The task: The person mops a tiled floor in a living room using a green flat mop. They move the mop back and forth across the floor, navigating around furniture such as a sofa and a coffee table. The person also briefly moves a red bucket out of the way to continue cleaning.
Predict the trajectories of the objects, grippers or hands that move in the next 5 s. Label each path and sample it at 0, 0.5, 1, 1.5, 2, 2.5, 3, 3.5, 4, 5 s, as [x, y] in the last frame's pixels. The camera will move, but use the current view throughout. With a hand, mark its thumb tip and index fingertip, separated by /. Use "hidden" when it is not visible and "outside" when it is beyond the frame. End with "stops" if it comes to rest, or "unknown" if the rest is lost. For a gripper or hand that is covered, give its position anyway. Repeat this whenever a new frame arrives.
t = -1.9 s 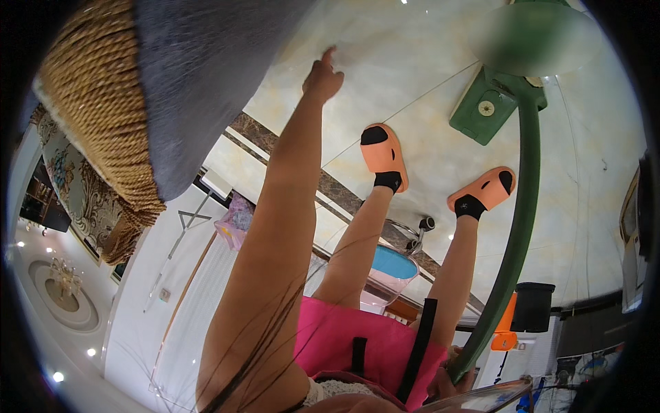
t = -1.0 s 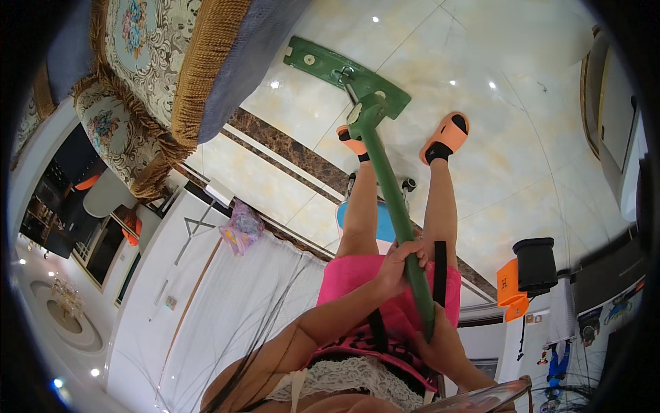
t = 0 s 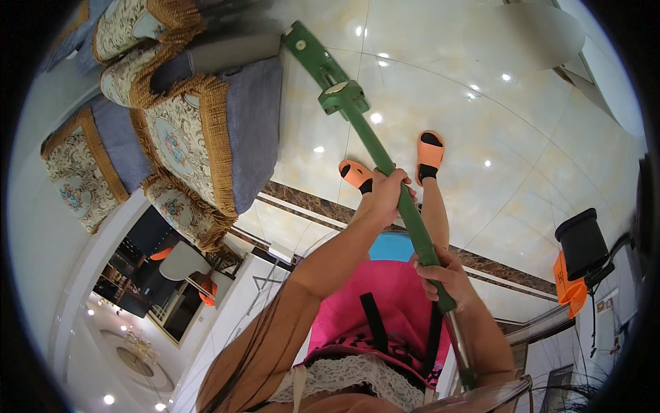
green flat mop: [379, 157] [420, 201] [344, 187] [423, 172] [474, 208] [420, 277] [346, 367] [411, 412] [567, 393] outside
left hand: [406, 175]/[399, 171] [433, 231]/[415, 216] [368, 203]/[360, 200] [423, 129]/[417, 133] [473, 209]/[458, 192] [430, 227]/[421, 215] [354, 205]/[356, 208] [400, 282]/[391, 253] [583, 296]/[587, 268] [557, 357]/[560, 341]
right hand: [423, 275]/[421, 253] [418, 331]/[417, 315] [371, 301]/[373, 282] [439, 243]/[438, 223] [457, 315]/[462, 284] outside/[440, 397] unknown

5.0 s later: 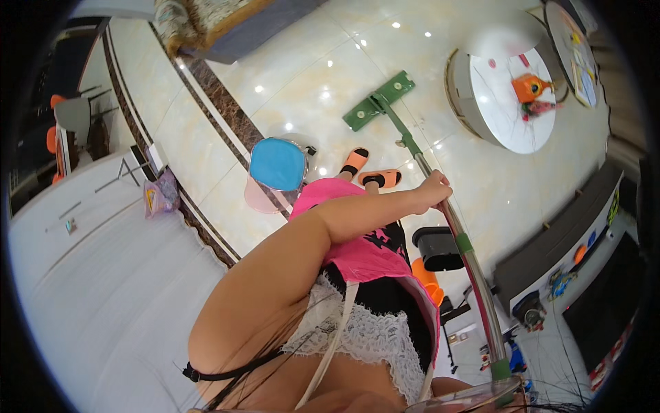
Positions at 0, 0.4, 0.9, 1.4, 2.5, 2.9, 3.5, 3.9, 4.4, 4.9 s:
green flat mop: [445, 206] [311, 132] [372, 179] [446, 315] [401, 270] [292, 184] [411, 300] [420, 328] [378, 274] [339, 190]
left hand: [449, 194]/[446, 184] [304, 110]/[300, 102] [350, 141]/[346, 140] [442, 300]/[442, 284] [411, 240]/[411, 226] [284, 132]/[285, 131] [406, 257]/[404, 260] [421, 300]/[418, 300] [378, 226]/[377, 228] [320, 144]/[321, 145]
right hand: outside [418, 282]/[433, 288] [443, 311]/[455, 315] outside outside [320, 305]/[336, 306] [421, 403]/[420, 401] outside outside/[407, 410] [392, 303]/[399, 311]

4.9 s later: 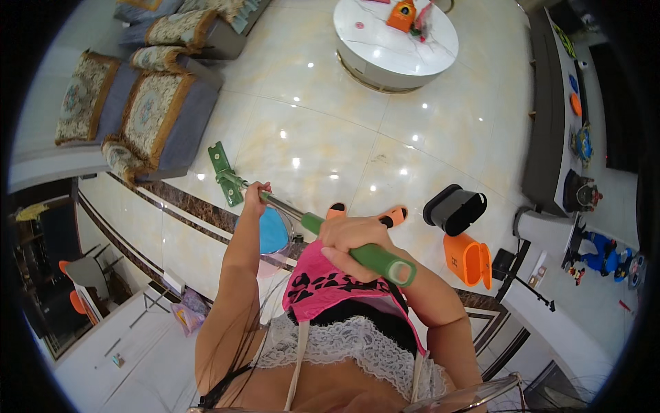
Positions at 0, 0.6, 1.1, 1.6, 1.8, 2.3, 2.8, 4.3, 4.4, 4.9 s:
green flat mop: [270, 199] [440, 173] [486, 245] [532, 236] [544, 215] [547, 104] [564, 84] outside outside outside
left hand: [264, 184]/[265, 185] [415, 159]/[410, 168] [461, 227]/[457, 230] [502, 211]/[501, 214] [512, 194]/[512, 194] [516, 99]/[515, 98] [538, 88]/[539, 89] outside outside outside
right hand: [330, 252]/[347, 259] [534, 268]/[527, 282] [560, 350]/[549, 362] [562, 358]/[553, 361] [579, 324]/[570, 328] [598, 162]/[600, 170] [622, 128]/[620, 136] unknown

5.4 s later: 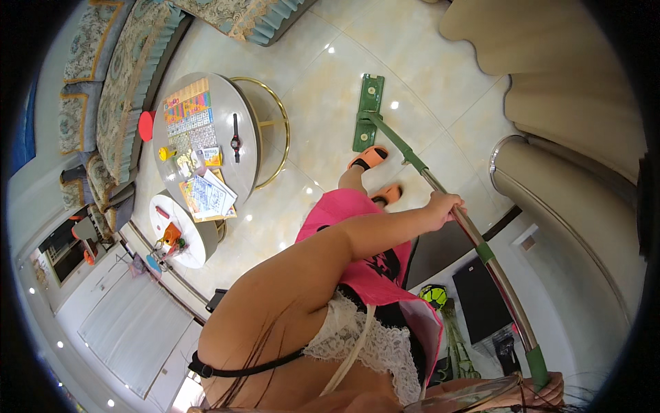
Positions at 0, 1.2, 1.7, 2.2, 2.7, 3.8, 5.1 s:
green flat mop: [466, 225] [423, 20] [549, 144] [489, 25] [456, 128] [475, 9] [488, 7]
left hand: [462, 204]/[461, 204] [382, 50]/[384, 50] [535, 142]/[530, 146] [454, 34]/[454, 38] [434, 110]/[432, 114] [438, 11]/[439, 14] [437, 16]/[439, 18]

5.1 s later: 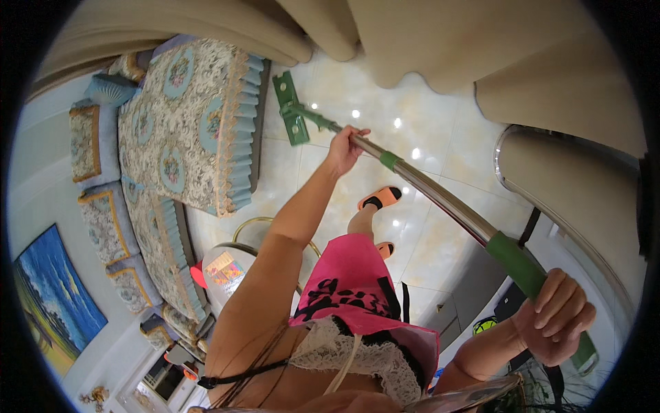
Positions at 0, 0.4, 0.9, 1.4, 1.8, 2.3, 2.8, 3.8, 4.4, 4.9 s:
green flat mop: [379, 154] [452, 189] [440, 338] [512, 256] [520, 260] [446, 306] [384, 358] [427, 297] [391, 388] [418, 363]
left hand: [355, 130]/[358, 132] [426, 141]/[426, 145] [443, 314]/[433, 301] [491, 198]/[488, 201] [511, 209]/[509, 210] [449, 253]/[445, 249] [394, 329]/[392, 308] [403, 218]/[403, 217] [398, 369]/[393, 360] [426, 343]/[424, 324]
right hand: [577, 323]/[563, 334] [509, 354]/[497, 362] outside [504, 401]/[491, 405] [474, 395]/[461, 398] outside outside outside outside outside

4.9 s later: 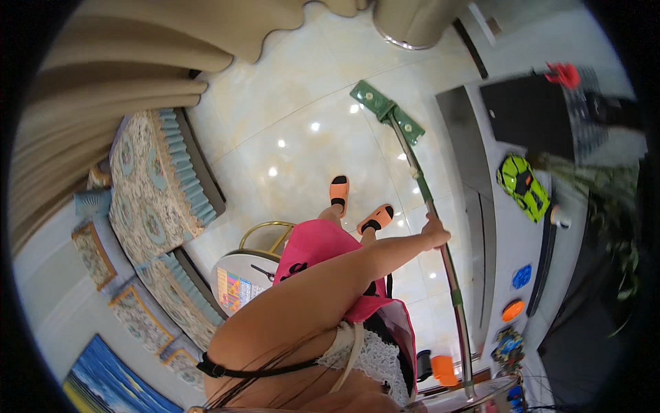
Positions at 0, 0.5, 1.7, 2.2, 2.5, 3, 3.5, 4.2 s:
green flat mop: [448, 263] [325, 154] [460, 326] [455, 259] [359, 193] [302, 228] [474, 292] [450, 282]
left hand: [444, 235]/[425, 214] [320, 131]/[314, 135] [457, 300]/[448, 293] [449, 229]/[424, 215] [349, 161]/[350, 166] [296, 197]/[306, 199] [463, 254]/[457, 258] [449, 243]/[429, 226]
right hand: outside [516, 275]/[502, 303] outside [513, 406]/[513, 404] [558, 326]/[535, 342] [446, 320]/[459, 322] outside/[542, 410] [479, 412]/[474, 412]

